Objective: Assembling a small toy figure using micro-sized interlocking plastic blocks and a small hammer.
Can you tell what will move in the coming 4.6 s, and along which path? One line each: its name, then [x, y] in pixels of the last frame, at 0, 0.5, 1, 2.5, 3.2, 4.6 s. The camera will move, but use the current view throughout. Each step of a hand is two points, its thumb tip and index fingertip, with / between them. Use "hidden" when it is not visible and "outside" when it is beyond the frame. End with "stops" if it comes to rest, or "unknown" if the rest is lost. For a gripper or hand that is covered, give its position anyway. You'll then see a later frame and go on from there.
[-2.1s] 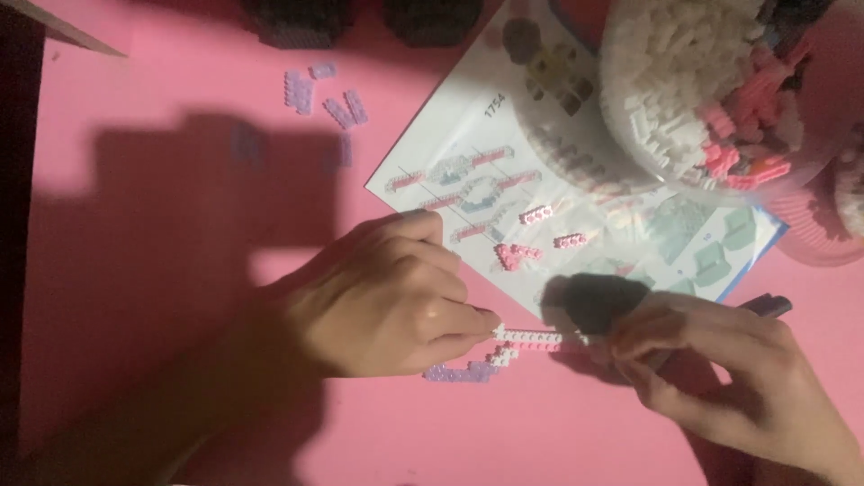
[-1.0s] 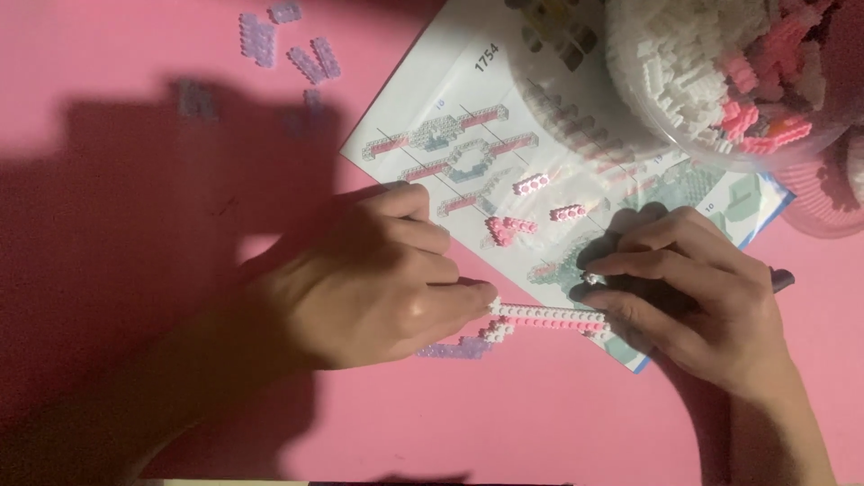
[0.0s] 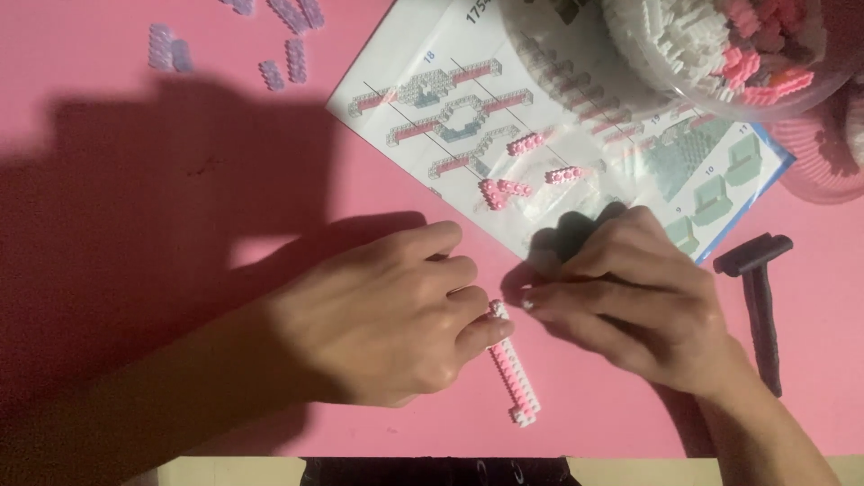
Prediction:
small black hammer: [760, 308] [760, 308] [760, 308] [760, 308] [760, 308] [559, 348]
tiny white block: [527, 302] [499, 309] [495, 309] [492, 307] hidden hidden
left hand: [470, 325]/[453, 329] [475, 331]/[455, 325] [482, 338]/[444, 335] [479, 336]/[443, 333] [465, 335]/[419, 345] [478, 363]/[477, 324]
right hand: [541, 311]/[531, 296] [519, 309]/[509, 303] [503, 308]/[505, 292] [507, 308]/[511, 292] [500, 310]/[504, 303] [622, 425]/[613, 404]

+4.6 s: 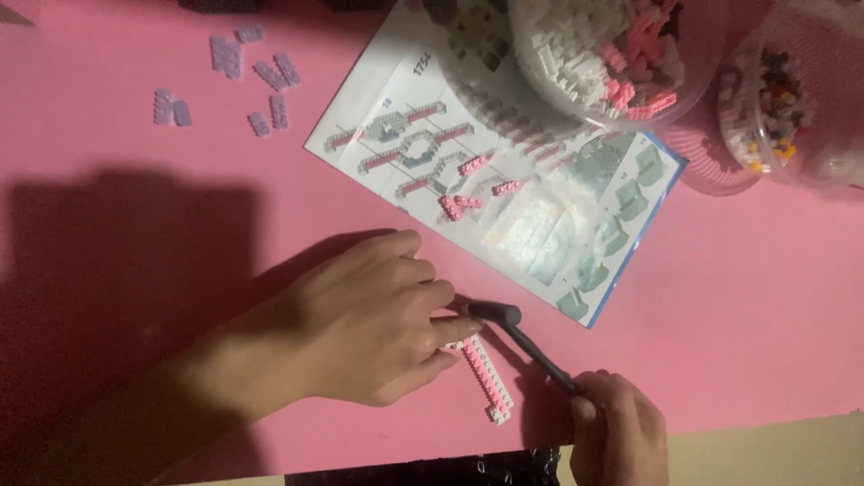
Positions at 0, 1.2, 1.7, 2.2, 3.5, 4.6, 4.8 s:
white, pink and purple block assembly: [471, 351] [484, 334] [484, 303] [492, 286] [480, 277] [471, 280] [473, 282]
small black hammer: [532, 351] [692, 250] [684, 250] [682, 255] [675, 246] [672, 250] [671, 252]
left hand: [456, 359]/[452, 327] [487, 342]/[472, 300] [490, 299]/[445, 290] [494, 279]/[453, 272] [436, 277]/[456, 251] [419, 300]/[444, 279] [420, 305]/[456, 258]
right hand: [593, 409]/[584, 393] [704, 314]/[706, 312] [694, 301]/[705, 308] [692, 307]/[697, 311] [679, 303]/[690, 310] stops

